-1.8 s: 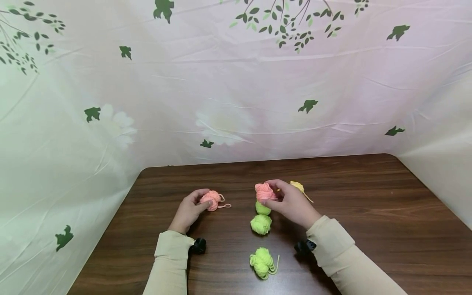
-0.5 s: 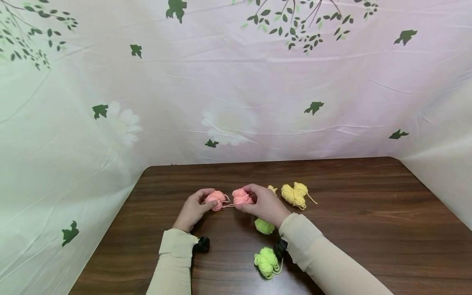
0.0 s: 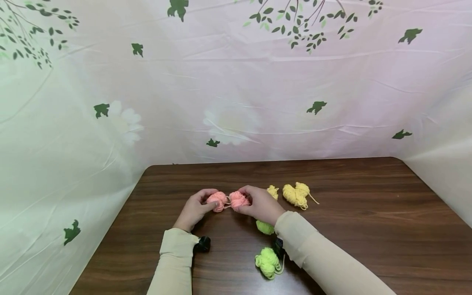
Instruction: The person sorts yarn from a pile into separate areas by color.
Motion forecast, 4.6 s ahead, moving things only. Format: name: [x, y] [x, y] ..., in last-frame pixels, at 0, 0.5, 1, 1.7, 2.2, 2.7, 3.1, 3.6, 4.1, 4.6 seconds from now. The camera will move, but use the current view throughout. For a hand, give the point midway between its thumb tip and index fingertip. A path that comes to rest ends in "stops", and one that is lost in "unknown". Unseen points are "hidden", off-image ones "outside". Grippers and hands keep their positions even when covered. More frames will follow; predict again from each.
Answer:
pink yarn ball: [237, 201] [233, 205] stops
left hand: [221, 199] [221, 199] [221, 198] [220, 194] [223, 188] [235, 190] [247, 197] [257, 203] [263, 210] [268, 217]
right hand: [239, 202] [234, 205] [233, 209] [235, 204] [245, 199] [258, 198] [264, 201] [267, 203] stops

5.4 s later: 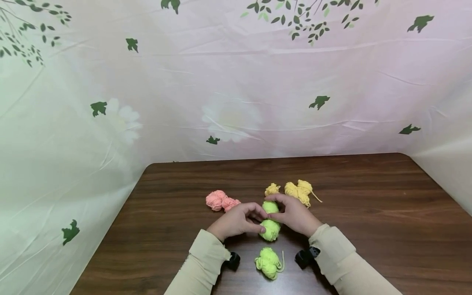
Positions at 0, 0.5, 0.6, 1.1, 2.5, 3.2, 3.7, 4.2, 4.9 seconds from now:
smooth round green yarn ball: [270, 208] [269, 209] [270, 209] [271, 209] [284, 207] [299, 207] [311, 207] [319, 202] [329, 198]
left hand: [270, 226] [272, 232] [273, 234] [276, 240] [273, 237] stops
right hand: [270, 209] [270, 211] [269, 210] [271, 210] [283, 208] [299, 209] [312, 207] [321, 202] [330, 198]

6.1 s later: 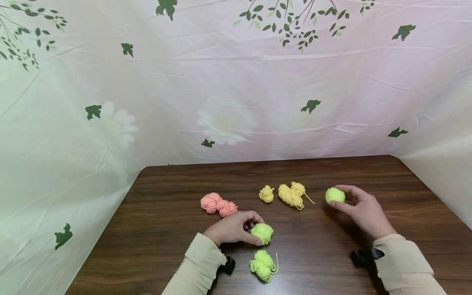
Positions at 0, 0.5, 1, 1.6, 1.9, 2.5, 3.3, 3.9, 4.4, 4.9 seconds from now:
smooth round green yarn ball: [335, 196] [342, 194] [348, 194] [347, 197] stops
right hand: [339, 196] [347, 194] [353, 193] [352, 197] [353, 196] [352, 190] [327, 198] [306, 211] [294, 222] [280, 235]

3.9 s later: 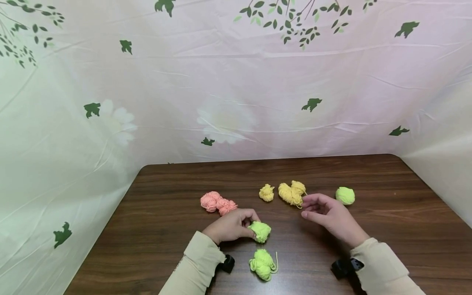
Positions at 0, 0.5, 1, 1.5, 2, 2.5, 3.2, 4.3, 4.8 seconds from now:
loose green yarn bundle with tail: [262, 265] [262, 265] [262, 265] [262, 265] [262, 265] [261, 267] [261, 268] [271, 250] [278, 242]
right hand: [307, 210] [294, 221] [280, 234] [271, 248] [264, 261] [262, 270] [261, 269] [271, 251] [281, 242]

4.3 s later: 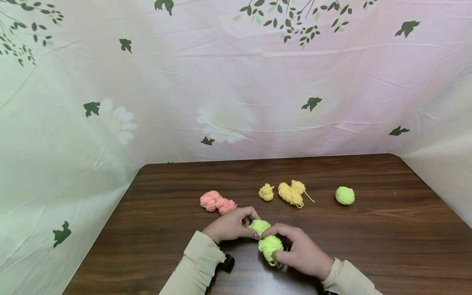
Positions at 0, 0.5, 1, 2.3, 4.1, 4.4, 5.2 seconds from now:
loose green yarn bundle with tail: [271, 249] [278, 241] [286, 234] [310, 214] [350, 203] [355, 201] [365, 195]
right hand: [271, 250] [280, 241] [288, 233] [313, 212] [352, 200] [357, 199] [368, 193]

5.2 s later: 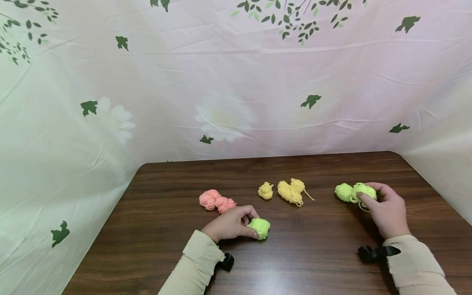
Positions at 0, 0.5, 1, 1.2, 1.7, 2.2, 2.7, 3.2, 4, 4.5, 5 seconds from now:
lumpy green yarn ball: [259, 229] [259, 229] [259, 228] [259, 228] [259, 229] [259, 228] [259, 225] [271, 225] [291, 220] [309, 217] [331, 216]
loose green yarn bundle with tail: [365, 193] [368, 189] [373, 187] [373, 187] [367, 189] [362, 193] stops
left hand: [263, 233] [263, 233] [263, 232] [263, 232] [263, 233] [263, 233] [263, 229] [275, 229] [295, 223] [313, 220] [336, 218]
right hand: [368, 191] [374, 186] [381, 187] [381, 188] [377, 191] stops

